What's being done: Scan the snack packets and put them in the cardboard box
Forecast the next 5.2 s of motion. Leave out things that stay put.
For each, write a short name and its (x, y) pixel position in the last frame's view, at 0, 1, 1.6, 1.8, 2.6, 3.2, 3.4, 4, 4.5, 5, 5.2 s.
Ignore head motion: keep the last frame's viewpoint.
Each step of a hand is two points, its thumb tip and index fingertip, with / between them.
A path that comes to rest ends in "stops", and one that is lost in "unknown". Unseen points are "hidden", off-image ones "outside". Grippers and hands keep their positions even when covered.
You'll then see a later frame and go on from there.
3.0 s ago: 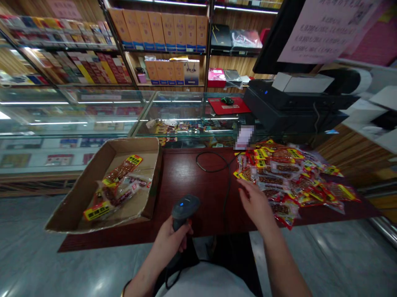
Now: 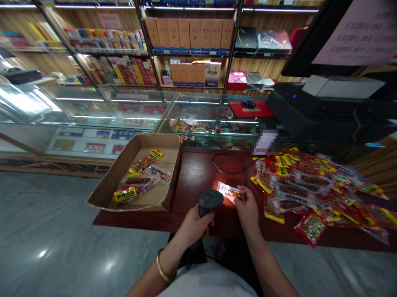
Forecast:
handheld barcode scanner: (210, 202) (203, 205) (205, 203) (203, 205) (200, 208) (202, 211) (198, 208) (202, 206) (205, 207) (199, 207) (201, 206)
clear packet of dark snack: (230, 192) (127, 182) stops
small red snack packet: (311, 228) hidden (322, 225) (246, 189) (220, 184) (220, 183) (222, 178) (148, 191) stops
clear packet of dark snack: (290, 205) (290, 205) (290, 205) (290, 205) (290, 205) (290, 205) (290, 205) (282, 203) (298, 202) (230, 184) (229, 185)
left hand: (215, 214)/(211, 213) (209, 217)/(204, 220) (210, 216)/(206, 220) (208, 218)/(205, 222) (202, 225)/(201, 222) (202, 228)/(204, 221) (200, 224)/(200, 219) (205, 223)/(204, 218) (206, 224)/(205, 221) (204, 221)/(202, 225) (207, 218)/(204, 225)
right hand: (234, 196)/(238, 188) (285, 205)/(287, 197) (314, 220)/(319, 214) (250, 191)/(250, 186) (226, 183)/(225, 182) (225, 184)/(224, 184) (226, 176)/(225, 174) (281, 204)/(272, 188) (289, 204)/(286, 201) (231, 186)/(233, 186) (230, 188)/(232, 188)

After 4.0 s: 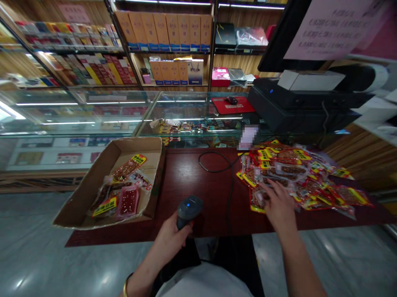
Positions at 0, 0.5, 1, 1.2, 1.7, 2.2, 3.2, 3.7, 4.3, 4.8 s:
handheld barcode scanner: (189, 210) (191, 211) (185, 212) (186, 211) (182, 210) (181, 208) (189, 207) (182, 207) (188, 216) (191, 216)
clear packet of dark snack: (265, 196) (278, 195) (215, 184) (214, 185) (212, 187) (210, 181) (149, 186) stops
yellow-ended spicy strip packet: (256, 200) (256, 200) (256, 200) (256, 200) (256, 200) (256, 200) (256, 201) (203, 197) (203, 196) (207, 189)
left hand: (192, 227)/(191, 223) (193, 228)/(192, 225) (190, 226)/(188, 230) (192, 223)/(190, 230) (189, 222)/(187, 227) (188, 219)/(185, 222) (195, 218)/(191, 222) (189, 219)/(186, 223) (194, 230)/(191, 230) (192, 235)/(194, 230)
right hand: (265, 197)/(256, 183) (271, 197)/(269, 194) (216, 186)/(219, 185) (215, 188)/(218, 187) (215, 190)/(215, 190) (209, 182)/(211, 182) (262, 194)/(260, 191) (213, 206)/(210, 205) (216, 203)/(212, 192) (219, 197)/(213, 187)

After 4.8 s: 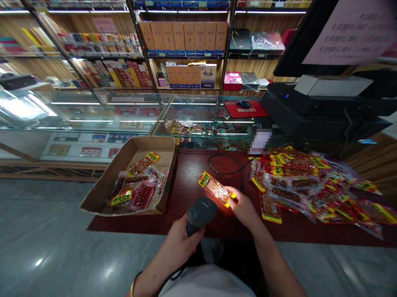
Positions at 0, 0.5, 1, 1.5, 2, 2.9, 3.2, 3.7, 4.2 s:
handheld barcode scanner: (201, 214) (196, 209) (195, 208) (201, 208) (199, 208) (198, 212) (197, 209) (188, 211) (195, 204)
yellow-ended spicy strip packet: (216, 190) (214, 178) (135, 179) stops
yellow-ended spicy strip packet: (270, 209) (270, 209) (270, 209) (263, 207) (251, 187) (227, 186) (225, 186) (132, 177) (121, 186)
left hand: (202, 232)/(203, 228) (201, 223)/(198, 222) (203, 221)/(198, 225) (207, 221)/(203, 224) (206, 222)/(201, 225) (206, 225)/(203, 235) (205, 221)/(201, 231) (200, 218)/(195, 223) (205, 214)/(200, 222)
right hand: (228, 199)/(223, 188) (222, 187)/(219, 177) (228, 186)/(227, 178) (261, 207)/(273, 199) (246, 195)/(249, 190) (226, 189)/(223, 185) (224, 190)/(225, 187) (182, 177)/(183, 164) (294, 196)/(292, 180)

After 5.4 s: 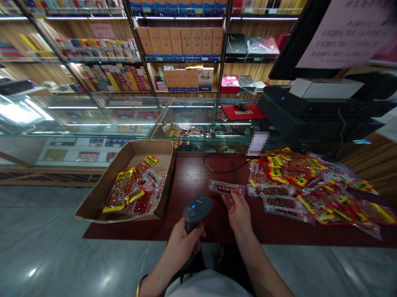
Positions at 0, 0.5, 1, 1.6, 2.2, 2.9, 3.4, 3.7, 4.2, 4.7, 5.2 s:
handheld barcode scanner: (197, 210) (196, 210) (202, 204) (196, 208) (194, 210) (196, 210) (191, 209) (199, 212) (205, 210) (211, 213) (205, 210)
clear packet of dark snack: (226, 188) (226, 188) (225, 189) (215, 173) (146, 195) stops
clear packet of dark snack: (275, 191) (275, 191) (275, 191) (275, 191) (275, 191) (262, 185) (223, 190) (223, 190) (223, 191) (224, 191) (227, 184)
left hand: (205, 224)/(201, 231) (205, 221)/(201, 232) (208, 215)/(204, 219) (205, 217)/(202, 222) (203, 219)/(198, 225) (204, 222)/(199, 224) (200, 220)/(197, 228) (205, 226)/(202, 227) (211, 225)/(208, 228) (215, 230)/(214, 228) (210, 224)/(208, 224)
right hand: (231, 192)/(233, 192) (232, 190)/(232, 193) (230, 192)/(231, 194) (222, 179)/(224, 180) (243, 179)/(241, 174) (259, 188)/(257, 178) (230, 197)/(230, 185) (229, 193)/(229, 184) (233, 194)/(229, 186) (236, 192)/(228, 186) (238, 186)/(235, 180)

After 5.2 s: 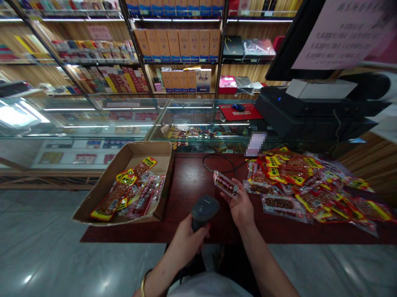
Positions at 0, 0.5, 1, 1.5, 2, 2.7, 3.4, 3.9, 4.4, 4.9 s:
handheld barcode scanner: (204, 210) (193, 215) (208, 214) (200, 213) (203, 213) (203, 213) (201, 210) (194, 216) (201, 209) (197, 210)
clear packet of dark snack: (226, 184) (122, 203) (122, 203) (122, 203) (122, 203) (122, 203) (122, 203) hidden hidden hidden
clear packet of dark snack: (261, 189) (261, 189) (256, 186) (239, 188) (238, 186) (233, 192) (234, 191) (130, 196) stops
clear packet of dark snack: (279, 204) (279, 204) (279, 204) (279, 204) (279, 204) (279, 204) (279, 204) (279, 204) (277, 202) (273, 197)
left hand: (209, 224)/(207, 224) (202, 227)/(197, 230) (214, 228)/(210, 231) (206, 227)/(203, 230) (208, 227)/(205, 229) (209, 227)/(206, 233) (209, 222)/(204, 229) (205, 224)/(201, 231) (209, 220)/(204, 223) (205, 222)/(201, 226)
right hand: (237, 185)/(233, 180) (188, 183)/(187, 173) (257, 190)/(252, 181) (252, 182)/(255, 171) (239, 192)/(240, 185) (234, 191)/(231, 188) (236, 189)/(233, 188) (183, 179)/(183, 169) (292, 212)/(279, 196) (279, 203)/(271, 194)

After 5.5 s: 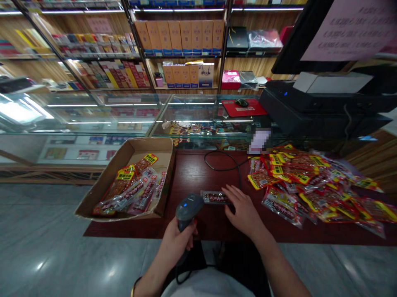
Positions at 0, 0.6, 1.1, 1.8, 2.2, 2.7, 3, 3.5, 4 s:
handheld barcode scanner: (189, 210) (194, 217) (194, 214) (192, 212) (203, 210) (193, 213) (190, 215) stops
clear packet of dark snack: (216, 198) (218, 195) (219, 195) (139, 196) stops
clear packet of dark snack: (282, 210) (282, 210) (282, 210) (282, 210) (280, 208) (221, 194) (213, 192) (215, 192) (205, 182)
left hand: (198, 222)/(193, 227) (197, 233)/(195, 229) (198, 229)/(195, 227) (201, 223)/(195, 228) (209, 223)/(204, 226) (200, 228)/(195, 228) (194, 231)/(191, 229) stops
right hand: (229, 206)/(221, 190) (227, 199)/(221, 191) (228, 199)/(222, 191) (229, 186)/(224, 177) (287, 214)/(286, 203) (227, 192)/(222, 191) (220, 190)/(216, 189) (222, 190)/(216, 189) (210, 180)/(208, 179)

